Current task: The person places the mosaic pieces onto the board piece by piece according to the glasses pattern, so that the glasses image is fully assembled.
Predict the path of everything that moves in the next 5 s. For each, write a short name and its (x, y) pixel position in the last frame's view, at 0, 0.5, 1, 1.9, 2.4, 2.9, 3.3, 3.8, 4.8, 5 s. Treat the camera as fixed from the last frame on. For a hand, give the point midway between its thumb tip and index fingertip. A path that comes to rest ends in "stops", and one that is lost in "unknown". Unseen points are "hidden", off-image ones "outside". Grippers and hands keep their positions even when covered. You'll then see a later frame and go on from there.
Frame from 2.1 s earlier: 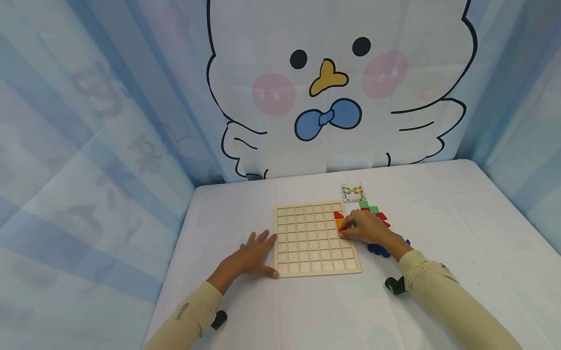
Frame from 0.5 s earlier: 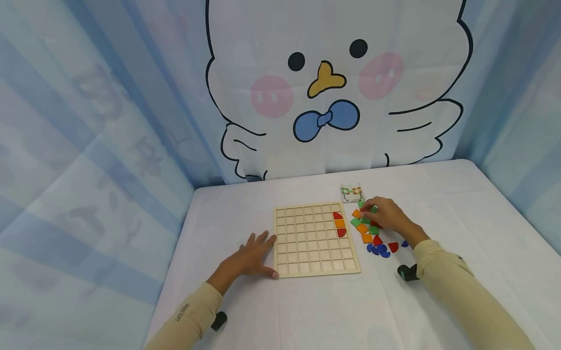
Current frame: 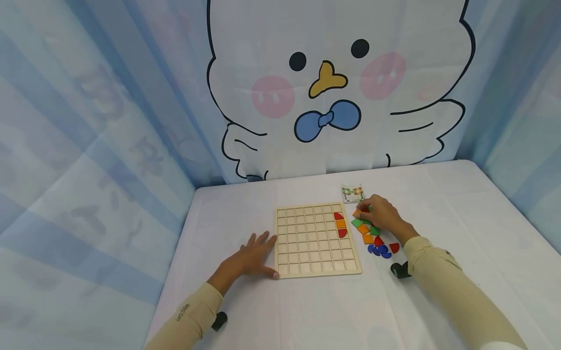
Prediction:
orange square piece: (357, 214) (358, 214) (357, 213) (346, 213) (337, 214) (331, 213) stops
right hand: (357, 212) (356, 214) (354, 214) (347, 215) (337, 214) (331, 213) (329, 215) (330, 216) (332, 209) (342, 203)

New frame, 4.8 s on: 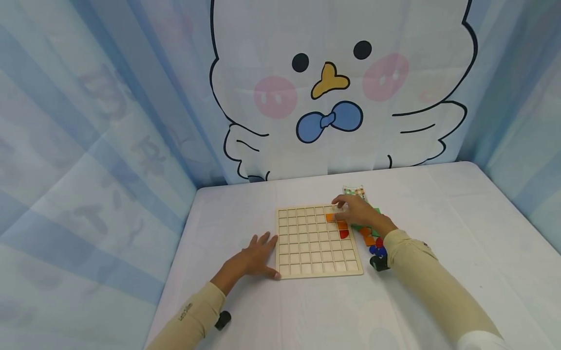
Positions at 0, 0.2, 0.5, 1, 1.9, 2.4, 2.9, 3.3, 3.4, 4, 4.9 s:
red quarter-circle piece: (383, 218) (383, 218) (383, 218) (383, 218) (383, 219) (382, 217) (377, 216) (372, 215) (369, 215) (351, 215) (327, 213)
right hand: (334, 210) (343, 204) (359, 203) (379, 211) (382, 220) (377, 217) (372, 220) (367, 220) (365, 219) (350, 217) (327, 214)

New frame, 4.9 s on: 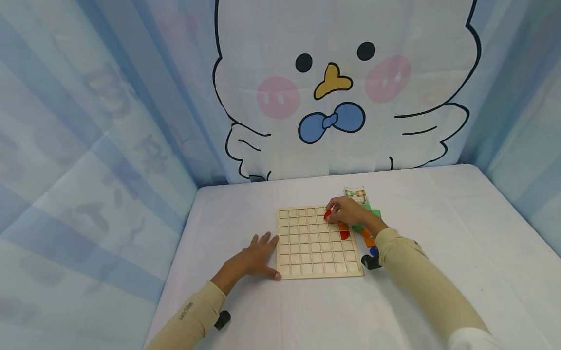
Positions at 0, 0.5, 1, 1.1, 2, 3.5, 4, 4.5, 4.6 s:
right hand: (328, 215) (323, 215) (323, 217) (323, 217) (325, 218) (360, 207) (364, 231) stops

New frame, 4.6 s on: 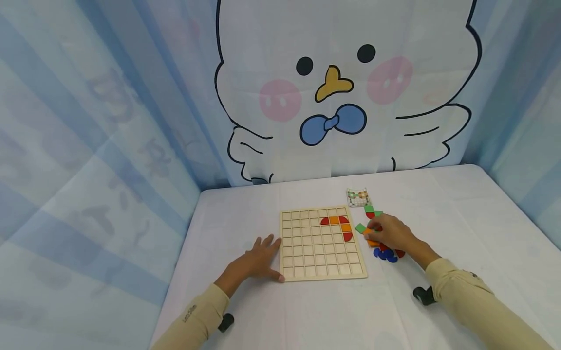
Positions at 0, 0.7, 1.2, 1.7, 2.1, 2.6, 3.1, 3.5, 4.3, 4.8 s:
orange square piece: (368, 231) (370, 225) (360, 223) (348, 223) (342, 224) (335, 225) (332, 225) (331, 226) (327, 228) (325, 228)
right hand: (366, 232) (368, 224) (359, 224) (347, 224) (341, 225) (335, 226) (331, 226) (331, 226) (329, 229) (327, 229)

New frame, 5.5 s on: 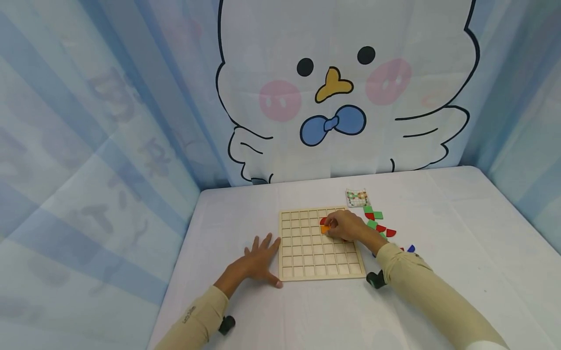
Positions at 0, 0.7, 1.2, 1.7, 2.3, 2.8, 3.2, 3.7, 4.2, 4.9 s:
red quarter-circle piece: (391, 232) (391, 232) (391, 232) (391, 232) (391, 230) (392, 229) (393, 228) (392, 226) (390, 227) (381, 221)
right hand: (326, 229) (330, 222) (365, 212) (382, 227) (386, 232) (386, 231) (388, 229) (387, 230) (384, 230) (376, 224)

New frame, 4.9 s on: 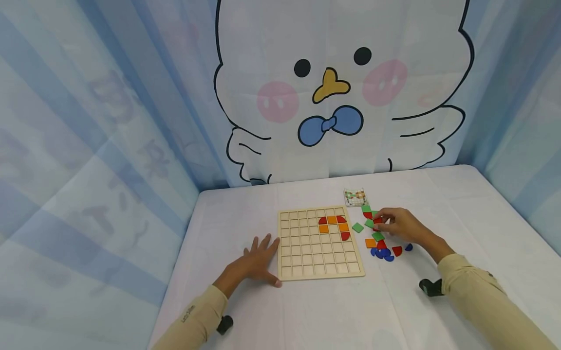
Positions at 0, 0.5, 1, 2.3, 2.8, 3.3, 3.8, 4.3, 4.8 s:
red quarter-circle piece: (379, 220) (368, 221) (358, 225) (352, 229) (342, 232) (332, 235) (325, 235) stops
right hand: (374, 223) (365, 223) (356, 226) (348, 232) (341, 233) (332, 237) stops

